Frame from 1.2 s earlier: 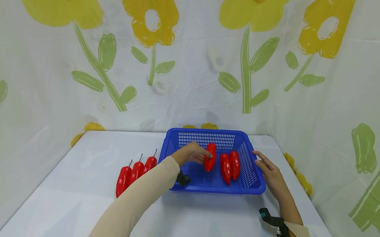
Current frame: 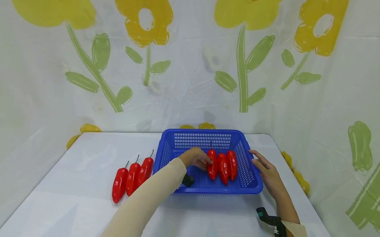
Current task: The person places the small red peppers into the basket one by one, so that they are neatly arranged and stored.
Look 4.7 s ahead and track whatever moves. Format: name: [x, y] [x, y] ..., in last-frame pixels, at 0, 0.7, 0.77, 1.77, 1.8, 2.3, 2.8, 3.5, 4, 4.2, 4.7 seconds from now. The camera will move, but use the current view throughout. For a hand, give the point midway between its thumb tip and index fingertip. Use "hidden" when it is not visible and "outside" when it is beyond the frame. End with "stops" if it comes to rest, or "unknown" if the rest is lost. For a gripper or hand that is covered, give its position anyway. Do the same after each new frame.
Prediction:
left hand: [210, 163] [208, 157] [207, 156] [192, 149] [191, 149] [174, 147] [165, 147] [139, 148] [117, 151] [114, 154] [115, 164]

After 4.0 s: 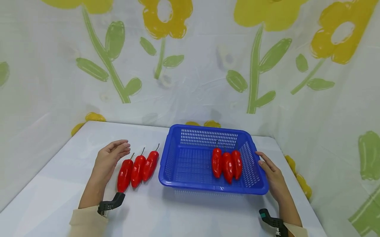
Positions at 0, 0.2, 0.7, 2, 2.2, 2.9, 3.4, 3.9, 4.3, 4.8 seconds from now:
small red pepper: [125, 176] [125, 176] [125, 176] [122, 177] [123, 177] [123, 167] [129, 162] [140, 158] [151, 154] [168, 150]
left hand: [125, 143] [121, 145] [121, 155] [122, 171] [121, 171] [118, 161] [125, 157] [135, 152] [146, 148] [162, 143]

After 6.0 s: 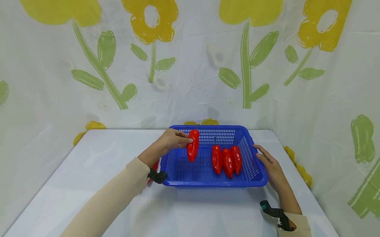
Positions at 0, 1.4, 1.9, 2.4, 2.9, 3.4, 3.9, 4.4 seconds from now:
small red pepper: [193, 145] [204, 156] [207, 160] stops
left hand: [189, 140] [202, 151] [204, 154] [202, 152] [200, 134] [180, 128] [151, 141] [133, 157]

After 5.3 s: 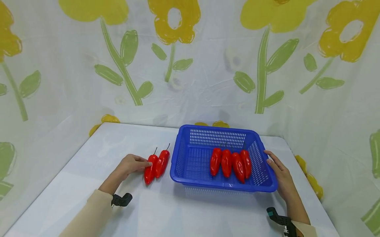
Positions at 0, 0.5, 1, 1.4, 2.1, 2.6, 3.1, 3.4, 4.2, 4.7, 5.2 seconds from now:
small red pepper: [150, 169] [151, 168] [148, 165] [150, 158] [167, 146] [182, 147] [195, 147] [198, 148] [204, 154] [204, 158] [208, 161]
left hand: [146, 165] [146, 164] [143, 160] [146, 153] [162, 141] [179, 142] [191, 142] [194, 143] [200, 149] [200, 152] [204, 155]

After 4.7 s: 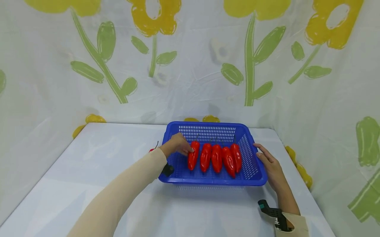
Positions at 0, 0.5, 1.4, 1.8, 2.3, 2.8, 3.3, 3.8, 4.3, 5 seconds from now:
small red pepper: [151, 151] [151, 151] [151, 151] [151, 151] [151, 151] [151, 151] [151, 151] [151, 151] [151, 151] [144, 166]
left hand: [189, 150] [193, 153] [193, 148] [196, 143] [183, 137] [167, 134] [153, 140] [147, 147] [144, 153] [147, 160]

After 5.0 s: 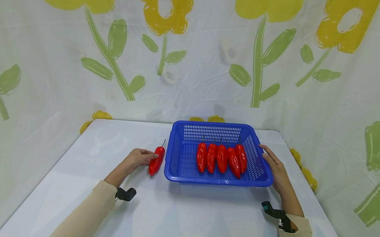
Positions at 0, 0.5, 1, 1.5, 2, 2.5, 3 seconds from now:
small red pepper: [156, 161] [156, 160] [156, 150] [164, 144] [184, 142] [193, 145] [193, 151]
left hand: [152, 157] [151, 157] [151, 146] [160, 140] [178, 139] [187, 142] [189, 147]

